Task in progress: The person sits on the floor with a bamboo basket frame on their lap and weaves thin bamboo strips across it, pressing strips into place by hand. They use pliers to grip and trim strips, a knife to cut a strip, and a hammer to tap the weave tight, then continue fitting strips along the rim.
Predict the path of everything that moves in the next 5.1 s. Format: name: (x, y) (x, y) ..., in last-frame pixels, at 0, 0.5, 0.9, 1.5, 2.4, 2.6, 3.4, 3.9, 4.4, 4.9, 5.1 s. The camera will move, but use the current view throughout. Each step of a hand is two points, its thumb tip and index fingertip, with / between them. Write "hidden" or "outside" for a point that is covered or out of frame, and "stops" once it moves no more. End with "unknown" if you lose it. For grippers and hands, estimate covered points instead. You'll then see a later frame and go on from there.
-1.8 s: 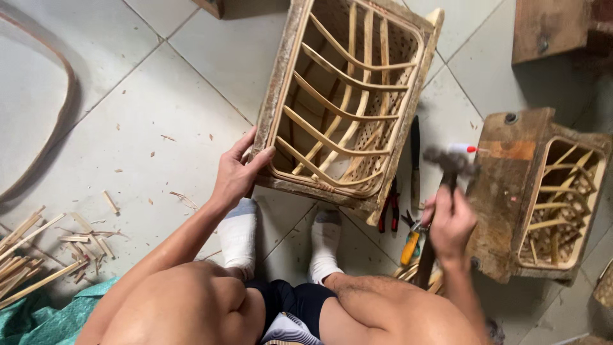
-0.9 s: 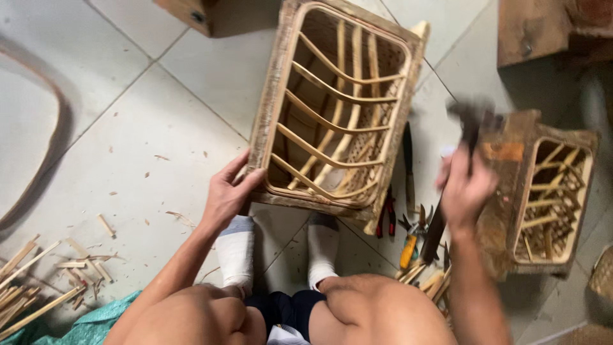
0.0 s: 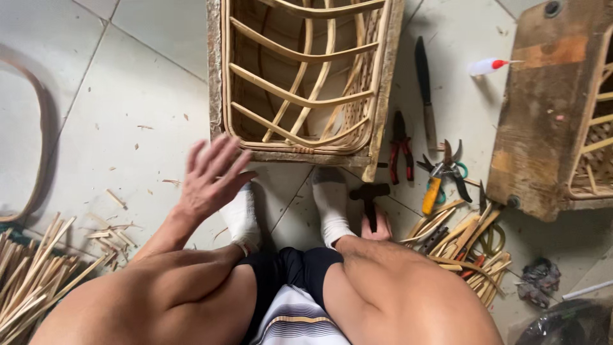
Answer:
black-bladed knife with wooden handle: (426, 96) (426, 96) (426, 96) (426, 96) (426, 96) (426, 96) (425, 82) (426, 170) (370, 179) (361, 215) (361, 223)
bent bamboo hoop: (46, 134) (46, 134) (46, 134) (46, 134) (65, 144) (43, 172) (211, 104) (238, 117) (209, 155) (225, 186) (235, 182)
left hand: (250, 173)/(246, 148) (250, 165)/(269, 147) (262, 168)/(262, 141) (257, 162)/(235, 128) (62, 142)/(61, 139) (76, 162)/(75, 156) (227, 104)/(236, 104) (282, 120)/(302, 103) (240, 156)/(264, 158) (305, 198)/(305, 180) (282, 196)/(287, 173)
right hand: (350, 289)/(348, 270) (382, 213)/(390, 202) (349, 159)/(374, 127) (372, 149)/(375, 132) (428, 148)/(421, 143) (430, 196)/(432, 184) (417, 85)/(427, 67) (427, 147)/(417, 154) (357, 141)/(342, 136) (336, 184)/(320, 169) (330, 197)/(319, 171)

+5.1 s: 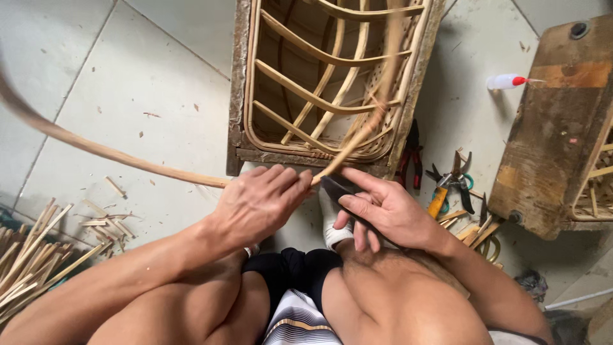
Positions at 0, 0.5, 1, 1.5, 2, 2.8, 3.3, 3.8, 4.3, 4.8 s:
black-bladed knife with wooden handle: (381, 230) (375, 239) (377, 242) (379, 238) (386, 234) (459, 135) stops
bent bamboo hoop: (263, 184) (254, 203) (254, 214) (258, 224) (264, 190) (289, 193) (138, 184) (131, 166) (138, 159) (138, 159)
thin bamboo sliver: hidden hidden hidden hidden hidden hidden (393, 172) (353, 159) (348, 159) (345, 158)
left hand: (299, 196)/(306, 173) (287, 209)/(292, 180) (275, 222)/(285, 195) (271, 232)/(287, 202) (283, 202)/(294, 181) (288, 207)/(304, 186) (185, 179)/(195, 165) (179, 179)/(173, 174) (322, 205)/(336, 188) (322, 198)/(332, 177)
right hand: (349, 201)/(336, 171) (331, 208)/(311, 192) (342, 211)/(322, 198) (355, 214)/(337, 201) (366, 208)/(347, 197) (368, 202)/(360, 186) (397, 175)/(398, 166) (356, 163)/(359, 159) stops

